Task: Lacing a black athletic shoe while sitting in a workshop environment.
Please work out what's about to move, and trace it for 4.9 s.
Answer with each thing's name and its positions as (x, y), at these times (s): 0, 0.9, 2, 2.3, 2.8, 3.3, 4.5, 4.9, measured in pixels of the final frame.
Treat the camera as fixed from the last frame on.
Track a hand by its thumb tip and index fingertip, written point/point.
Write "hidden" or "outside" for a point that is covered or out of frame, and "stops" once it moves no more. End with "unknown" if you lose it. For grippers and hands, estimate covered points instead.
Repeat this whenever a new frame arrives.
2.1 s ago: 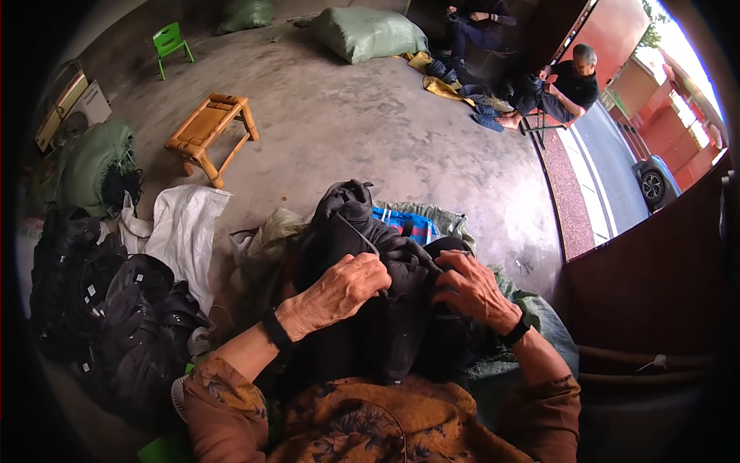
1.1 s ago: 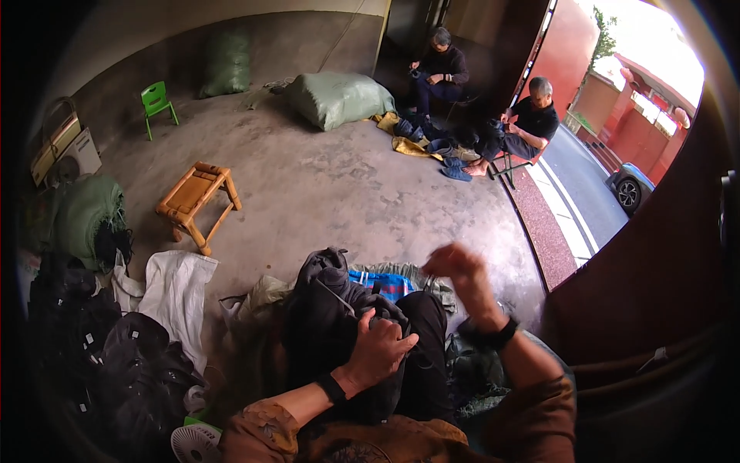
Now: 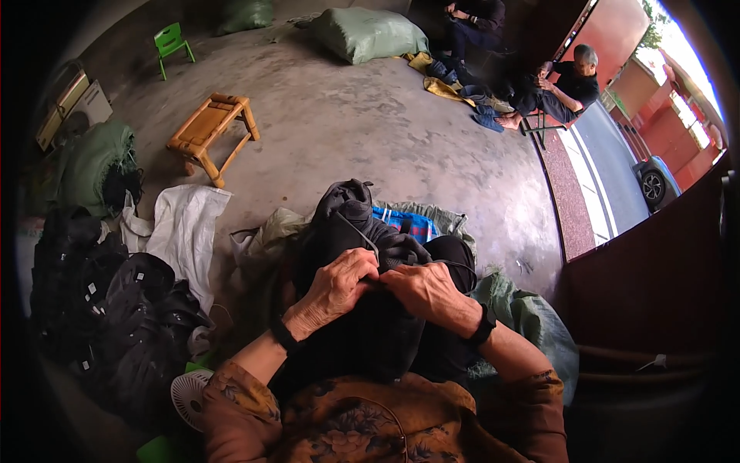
black athletic shoe upper: (393, 315) (402, 304) (405, 306) (407, 309) (407, 309) (405, 309) stops
black shoelace: (382, 278) (502, 241) (523, 228) (554, 224) (519, 267) (469, 294) (414, 286) (409, 296)
left hand: (367, 286)/(372, 275) (374, 283)/(389, 269) (378, 273)/(380, 270) (419, 258)/(426, 227) (385, 228)/(389, 220) (414, 254)/(409, 250) (369, 261)/(374, 261) (364, 307)/(369, 298)
right hand: (396, 287)/(387, 281) (617, 192)/(617, 195) (650, 155)/(639, 156) (690, 141)/(676, 135) (665, 231)/(658, 218) (611, 274)/(598, 256) (439, 294)/(438, 292) (436, 288)/(442, 290)

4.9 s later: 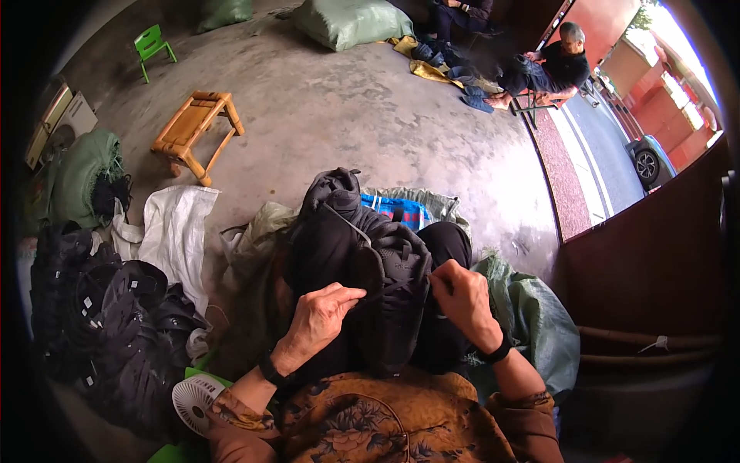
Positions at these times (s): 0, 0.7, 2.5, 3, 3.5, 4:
black athletic shoe upper: (393, 299) (390, 299) (412, 295) (413, 294) (385, 303) (381, 309)
black shoelace: (402, 287) (402, 282) (504, 189) (416, 255) (378, 266) (381, 263)
left hand: (355, 302)/(361, 292) (373, 275)/(371, 276) (418, 301)/(434, 295) (398, 326)/(420, 321) (364, 274)/(372, 258) (373, 308)/(373, 262)
right hand: (430, 278)/(437, 280) (424, 275)/(429, 279) (523, 122)/(510, 128) (448, 217)/(450, 207) (387, 279)/(383, 268) (386, 275)/(384, 269)

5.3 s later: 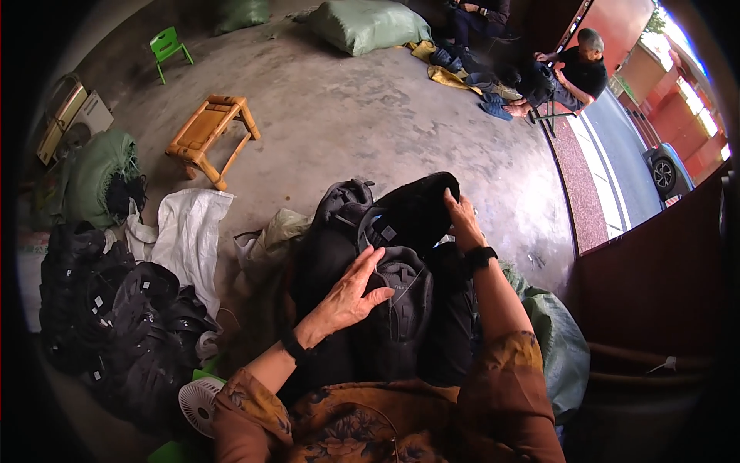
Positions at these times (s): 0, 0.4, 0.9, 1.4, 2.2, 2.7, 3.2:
black athletic shoe upper: (414, 212) (392, 196) stops
left hand: (394, 294)/(382, 249) (394, 312)/(382, 250) (398, 323)/(396, 266) (332, 235)/(326, 224) (360, 291)/(360, 257) (360, 292)/(355, 254) (362, 294)/(363, 261)
right hand: (448, 194)/(455, 194) (442, 275)/(420, 261) (438, 270)/(432, 271) (433, 215)/(423, 202) (487, 309)/(485, 293) (439, 363)/(443, 358) (476, 340)/(477, 335)

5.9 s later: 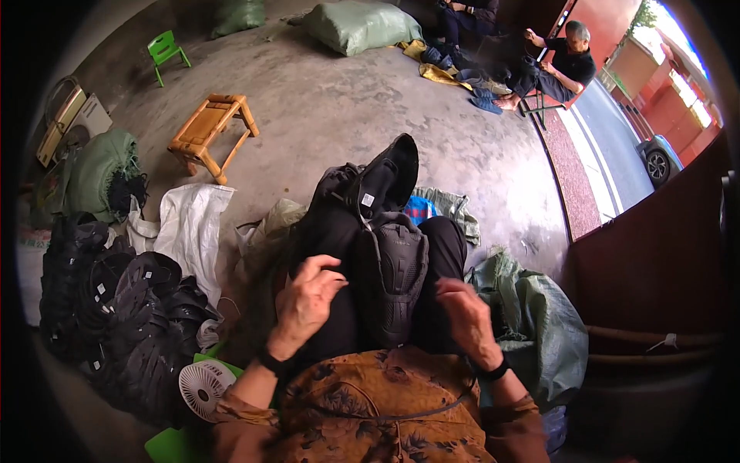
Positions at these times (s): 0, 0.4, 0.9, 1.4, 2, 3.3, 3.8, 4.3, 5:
black shoelace: (399, 417) (395, 296) (393, 296) (394, 296) (397, 293) (391, 291) (393, 294) (382, 291) (396, 296)
left hand: (330, 278)/(330, 275) (375, 287)/(373, 285) (382, 299)/(379, 290) (385, 300)/(384, 290) (384, 298)/(384, 289) (207, 256)/(212, 253) (81, 291)/(78, 293) (49, 322)/(47, 316) (367, 293)/(364, 282)
right hand: (453, 299)/(448, 290) (410, 300)/(411, 294) (409, 297)/(414, 298) (409, 298)/(414, 299) (408, 295)/(406, 296) (547, 281)/(539, 274) (638, 301)/(635, 297) (678, 308)/(677, 298) (426, 301)/(428, 297)

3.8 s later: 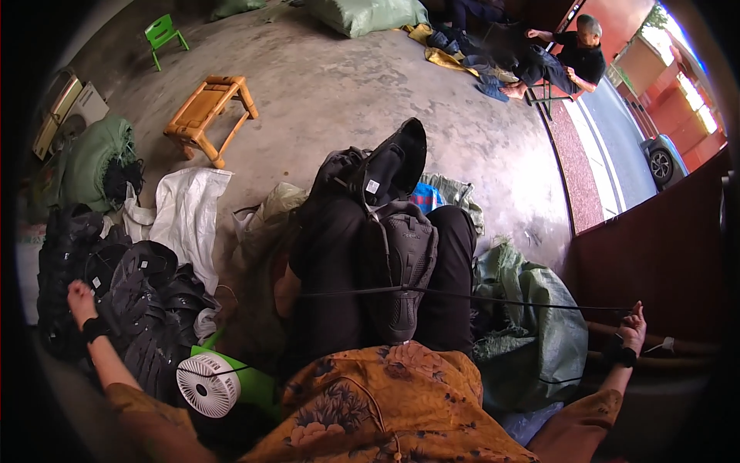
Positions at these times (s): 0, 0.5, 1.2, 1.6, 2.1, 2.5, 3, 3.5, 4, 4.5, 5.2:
black shoelace: (402, 289) (392, 289) (403, 289) (402, 289) (398, 288) (401, 289) (409, 292) (414, 299) (417, 294) (418, 292) (421, 284)
left hand: (81, 282)/(78, 284) (50, 316)/(48, 310) (374, 285)/(371, 274) (377, 296)/(375, 291) (376, 289)/(373, 287) (382, 290)/(378, 291) (384, 297)/(382, 293) (390, 286)/(389, 283) (391, 281)/(394, 282) (397, 285)/(394, 288) (399, 285)/(399, 287)
right hand: (643, 305)/(640, 300) (681, 316)/(681, 306) (435, 295)/(437, 290) (429, 291)/(434, 289) (418, 292)/(425, 291) (419, 294)/(428, 293) (427, 297)/(423, 281) (425, 303)/(428, 287) (429, 283)/(431, 280) stops

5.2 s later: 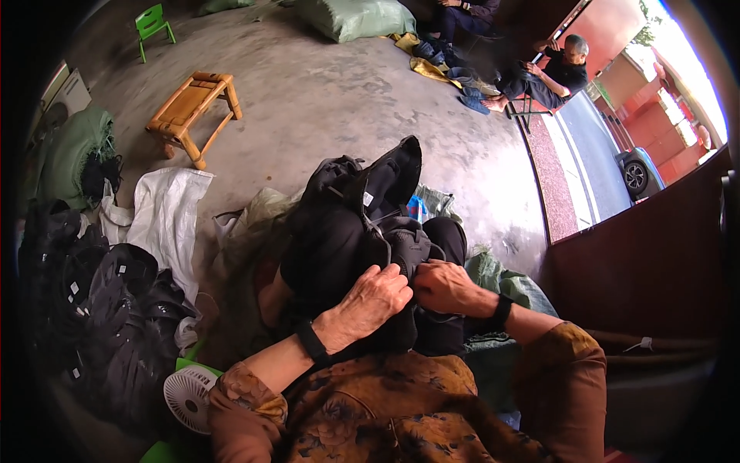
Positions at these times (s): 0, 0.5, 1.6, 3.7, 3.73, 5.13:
black shoelace: (414, 295) (412, 298) (397, 288) (407, 296) (408, 295) (418, 299)
left hand: (395, 296)/(395, 299) (393, 299)/(394, 301) (383, 296)/(385, 298) (402, 284)/(396, 280) (400, 276)/(396, 274) (385, 326)/(389, 282)
right hand: (418, 292)/(423, 289) (420, 307)/(423, 297) (407, 287)/(412, 286) (428, 289)/(420, 290) (431, 285)/(422, 285) (439, 298)/(435, 307)

